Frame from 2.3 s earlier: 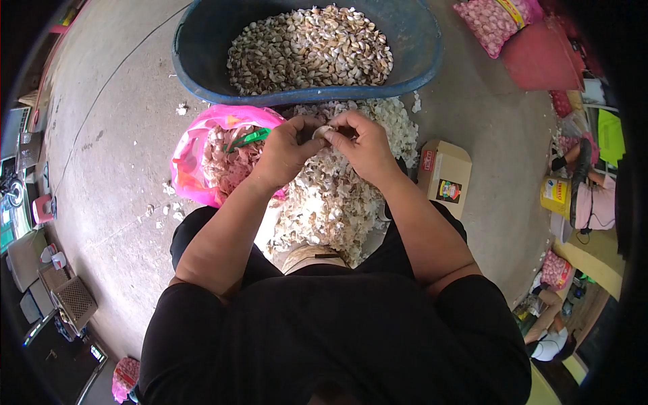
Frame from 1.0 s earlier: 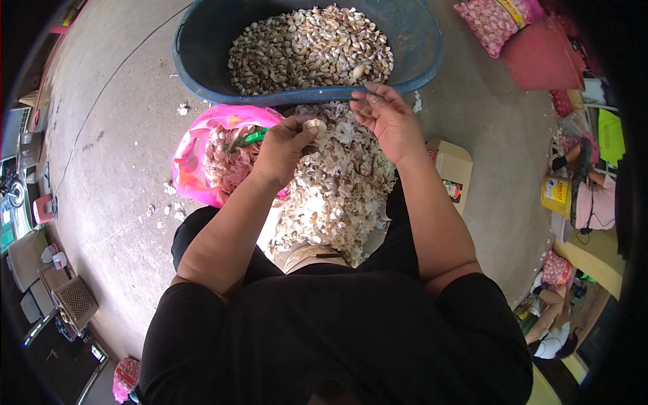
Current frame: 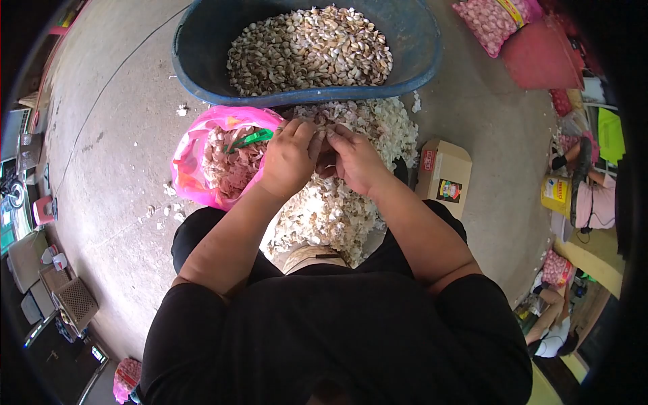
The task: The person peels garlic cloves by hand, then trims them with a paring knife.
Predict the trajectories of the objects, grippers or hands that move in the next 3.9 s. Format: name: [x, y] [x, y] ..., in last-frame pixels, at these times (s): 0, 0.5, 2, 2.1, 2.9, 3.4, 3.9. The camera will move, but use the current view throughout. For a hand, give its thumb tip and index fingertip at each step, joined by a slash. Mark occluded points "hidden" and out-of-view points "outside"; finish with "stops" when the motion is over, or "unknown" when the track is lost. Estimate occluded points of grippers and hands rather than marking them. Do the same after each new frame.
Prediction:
partial garlic bulb: [321, 139] [323, 145] [320, 135] [322, 139] [341, 156] hidden hidden
left hand: [320, 135]/[316, 124] [314, 129]/[309, 144] [320, 133]/[320, 128] [322, 138]/[323, 133] [329, 150]/[323, 150] [315, 190]/[315, 171] [277, 229]/[269, 196]
right hand: [327, 133]/[320, 137] [319, 152]/[318, 146] [331, 140]/[330, 144] [339, 131]/[338, 132] [323, 168]/[326, 158] [314, 154]/[297, 162] [224, 128]/[225, 131]

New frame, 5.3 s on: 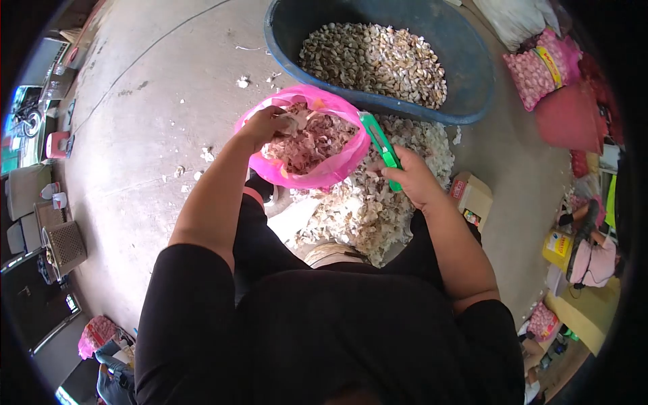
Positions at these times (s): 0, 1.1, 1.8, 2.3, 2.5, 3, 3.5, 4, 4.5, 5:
green utility knife: [382, 148] [388, 140] [391, 153] [358, 170] [307, 123] stops
white garlic bulb: [291, 123] [371, 118] [365, 116] [366, 108] [367, 120] [387, 146] [400, 145] [410, 152] [409, 152] [408, 146]
left hand: [290, 122]/[291, 114] [372, 105]/[374, 113] [354, 99]/[366, 107] [378, 108]/[364, 95] [378, 116]/[367, 113] [389, 133]/[382, 140] [400, 122]/[404, 141] [401, 128]/[411, 143] [411, 138]/[408, 146] [405, 128]/[403, 139]
right hand: [380, 167]/[378, 159] [410, 162]/[412, 136] [422, 167]/[417, 144] [372, 152]/[364, 145] [388, 132]/[381, 128] [389, 158]/[392, 166] [412, 148]/[417, 149] [425, 136]/[421, 143] [414, 141]/[406, 147] [421, 140]/[406, 147]

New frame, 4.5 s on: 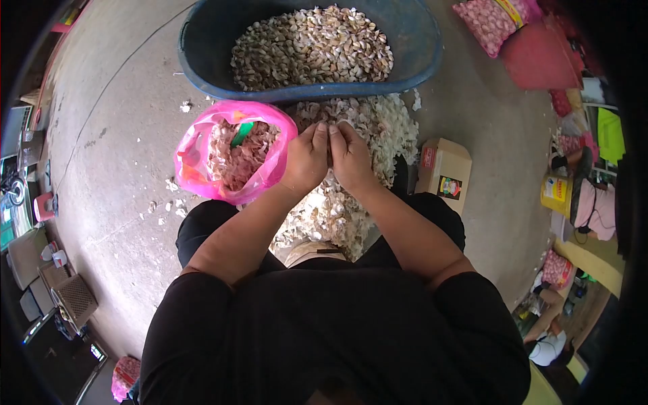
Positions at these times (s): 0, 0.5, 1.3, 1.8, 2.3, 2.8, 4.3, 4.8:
white garlic bulb: [329, 142] [324, 136] [343, 149] [334, 132] [329, 143] [321, 131] [324, 137] [328, 146]
left hand: [324, 126]/[329, 134] [314, 118]/[321, 129] [348, 136]/[344, 131] [331, 129]/[332, 130] [314, 115]/[330, 130] [311, 112]/[314, 120] [313, 119]/[322, 133] [327, 127]/[319, 137]
right hand: [329, 128]/[326, 137] [335, 125]/[325, 137] [349, 121]/[336, 153] [335, 125]/[334, 139] [336, 124]/[334, 145] [329, 141]/[331, 142] [339, 133]/[339, 130] [335, 148]/[339, 145]

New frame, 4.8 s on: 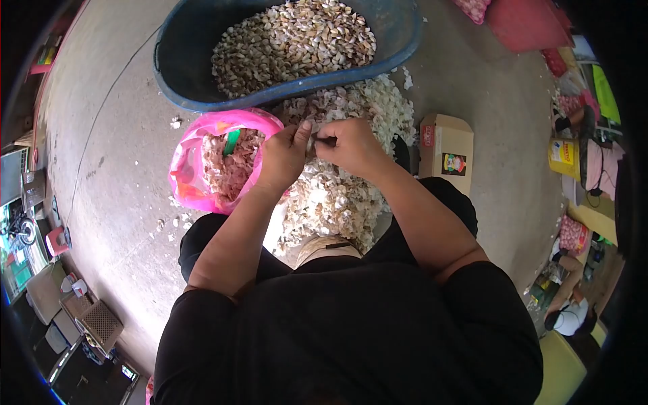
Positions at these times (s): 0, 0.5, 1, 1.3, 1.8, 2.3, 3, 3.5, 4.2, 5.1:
white garlic bulb: [311, 144] [308, 137] [306, 140] [304, 138] [309, 142] [310, 138] [299, 135] [310, 136] [307, 131] [294, 158]
left hand: [307, 124]/[302, 136] [300, 119]/[298, 135] [290, 115]/[301, 132] [284, 114]/[302, 131] [297, 118]/[308, 129] [294, 128]/[310, 128] [288, 115]/[310, 131] [307, 131]/[308, 130] [291, 117]/[301, 126] [309, 145]/[309, 154]
right hand: [318, 145]/[322, 141] [317, 135]/[314, 133] [330, 124]/[334, 127] [317, 132]/[322, 130] [311, 129]/[312, 129] [308, 125]/[313, 128] [332, 98]/[314, 114] [313, 141]/[320, 129] [307, 141]/[309, 120] [307, 160]/[320, 149]

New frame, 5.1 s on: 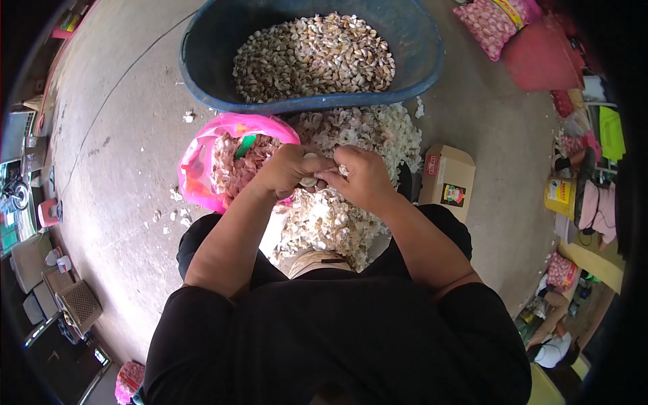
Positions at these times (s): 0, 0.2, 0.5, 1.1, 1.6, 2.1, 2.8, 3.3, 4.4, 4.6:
white garlic bulb: [314, 172] [316, 175] [329, 168] [345, 136] [318, 145] [322, 148] [331, 149] [321, 142] [320, 152] [318, 156]
left hand: [330, 162]/[328, 170] [329, 155]/[335, 163] [328, 144]/[338, 157] [333, 137]/[326, 135] [333, 156]/[332, 138] [329, 153]/[327, 133] [336, 152]/[334, 133] [332, 145]/[332, 135] [331, 150]/[327, 144] [330, 154]/[326, 150]
right hand: [326, 175]/[340, 168] [329, 170]/[344, 165] [328, 167]/[340, 155] [350, 142]/[344, 123] [335, 149]/[334, 139] [335, 147]/[340, 139] [337, 143]/[343, 138] [338, 153]/[347, 145] [328, 167]/[343, 163] [326, 172]/[338, 166]

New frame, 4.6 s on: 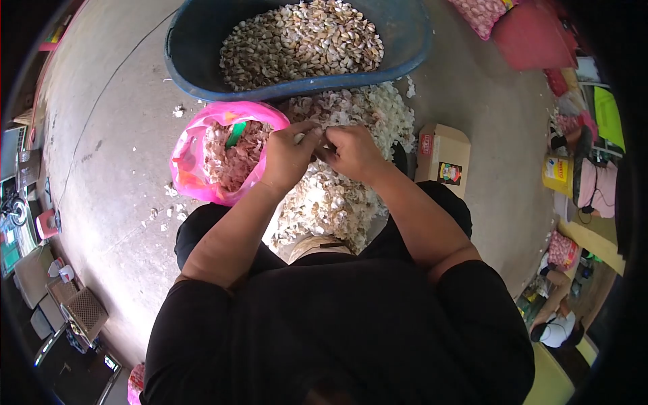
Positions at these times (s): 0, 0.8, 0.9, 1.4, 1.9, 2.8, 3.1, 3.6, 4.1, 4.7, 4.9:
white garlic bulb: [308, 137] [308, 124] [309, 125] [306, 132] [308, 137] [300, 122] [297, 121] stops
garlic clove: hidden hidden hidden hidden hidden [324, 123] [327, 121] [327, 122] [310, 54] hidden hidden
left hand: [320, 133]/[316, 130] [318, 136]/[314, 109] [317, 137]/[314, 110] [319, 147]/[315, 127] [330, 151]/[321, 135] [315, 126]/[310, 116] [313, 126]/[308, 117] [308, 126]/[305, 114] [304, 126]/[301, 114] [309, 128]/[307, 117] [308, 132]/[306, 118]
right hand: [316, 152]/[329, 145] [321, 128]/[321, 127] [321, 123]/[323, 117] [313, 132]/[324, 124] [319, 125]/[329, 134] [332, 110]/[324, 117] [333, 112]/[325, 110] [330, 121]/[322, 114] [359, 70]/[350, 70] [314, 114]/[318, 121] [315, 120]/[319, 126]

